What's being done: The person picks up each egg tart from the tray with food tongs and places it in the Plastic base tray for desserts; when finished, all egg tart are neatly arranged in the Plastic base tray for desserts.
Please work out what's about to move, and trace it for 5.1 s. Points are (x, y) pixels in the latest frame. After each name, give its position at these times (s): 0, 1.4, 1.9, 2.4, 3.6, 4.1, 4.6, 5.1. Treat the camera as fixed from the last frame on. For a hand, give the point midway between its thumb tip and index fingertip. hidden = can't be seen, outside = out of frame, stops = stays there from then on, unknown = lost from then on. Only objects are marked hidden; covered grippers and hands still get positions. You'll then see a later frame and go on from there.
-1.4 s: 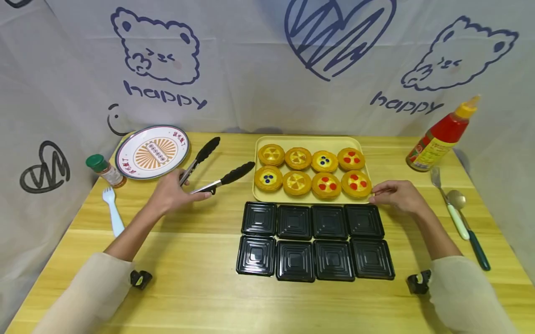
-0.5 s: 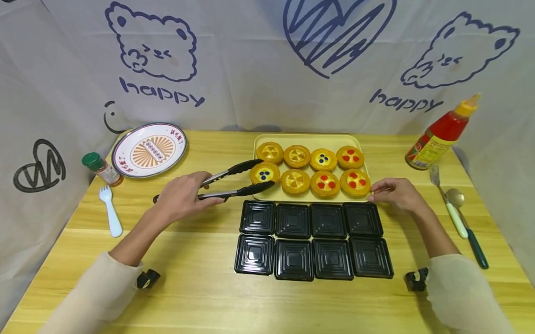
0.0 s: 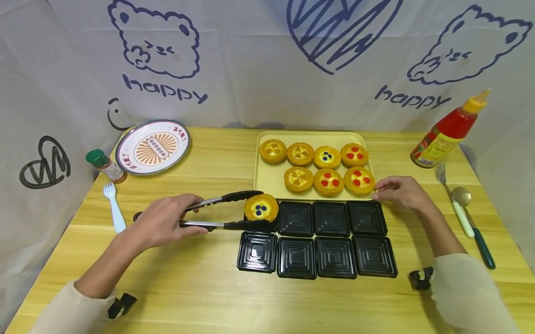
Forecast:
black-tipped metal food tongs: (207, 213) (244, 205) (249, 203) (288, 181) (318, 178) (323, 198) (322, 204) (234, 158)
yellow fruit egg tart: (298, 179) (299, 204) (299, 215) stops
strawberry egg tart: (329, 182) (329, 182) (329, 182) (329, 181) (333, 216) stops
strawberry egg tart: (359, 180) (359, 180) (359, 180) (359, 180) (360, 181) (372, 208) (371, 216) (371, 216)
left hand: (207, 215) (244, 205) (250, 202) (281, 188) (309, 186) (314, 202) (314, 207) (237, 165)

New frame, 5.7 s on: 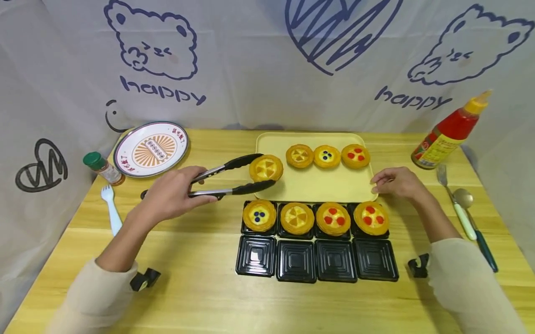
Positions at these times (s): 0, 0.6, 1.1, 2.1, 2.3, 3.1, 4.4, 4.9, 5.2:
black-tipped metal food tongs: (212, 183) (190, 249) (192, 241) (254, 163) (245, 173) (237, 248) (288, 157) (279, 168) (271, 206)
yellow fruit egg tart: (266, 169) (251, 255) (256, 257) stops
yellow fruit egg tart: (299, 156) (299, 156) (299, 156) (299, 156) (297, 166) (297, 259) stops
blueberry egg tart: (327, 157) (327, 157) (327, 157) (327, 157) (327, 157) (327, 157) (327, 157) (329, 165) (337, 212)
left hand: (213, 187) (192, 247) (194, 237) (253, 166) (244, 177) (238, 245) (282, 164) (276, 171) (269, 206)

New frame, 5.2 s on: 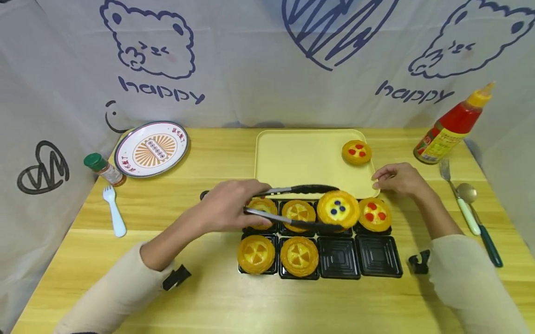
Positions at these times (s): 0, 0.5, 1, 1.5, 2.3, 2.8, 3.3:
black-tipped metal food tongs: (271, 204) (285, 239) (285, 232) (308, 156) (303, 175) (325, 237) (327, 236)
blueberry egg tart: (338, 210) (344, 257) stops
strawberry egg tart: (357, 152) (357, 152) (357, 152) (357, 152) (363, 176) (389, 257) (384, 256)
left hand: (269, 204) (281, 237) (283, 228) (304, 161) (300, 178) (317, 237) (321, 237)

